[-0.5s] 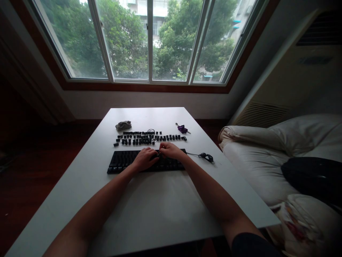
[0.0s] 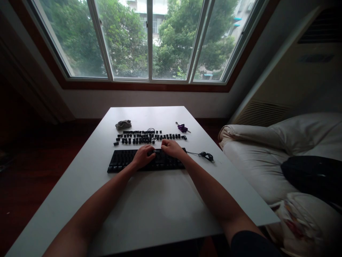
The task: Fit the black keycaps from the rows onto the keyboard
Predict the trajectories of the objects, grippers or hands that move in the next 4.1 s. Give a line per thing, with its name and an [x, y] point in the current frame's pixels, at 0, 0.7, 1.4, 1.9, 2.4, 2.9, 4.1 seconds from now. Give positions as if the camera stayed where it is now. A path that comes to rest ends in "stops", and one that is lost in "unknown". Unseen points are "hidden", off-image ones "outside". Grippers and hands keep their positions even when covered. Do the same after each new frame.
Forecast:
wide black keycap: [157, 151] [156, 148] [155, 147] [155, 148] [160, 144] [162, 142] [163, 144]

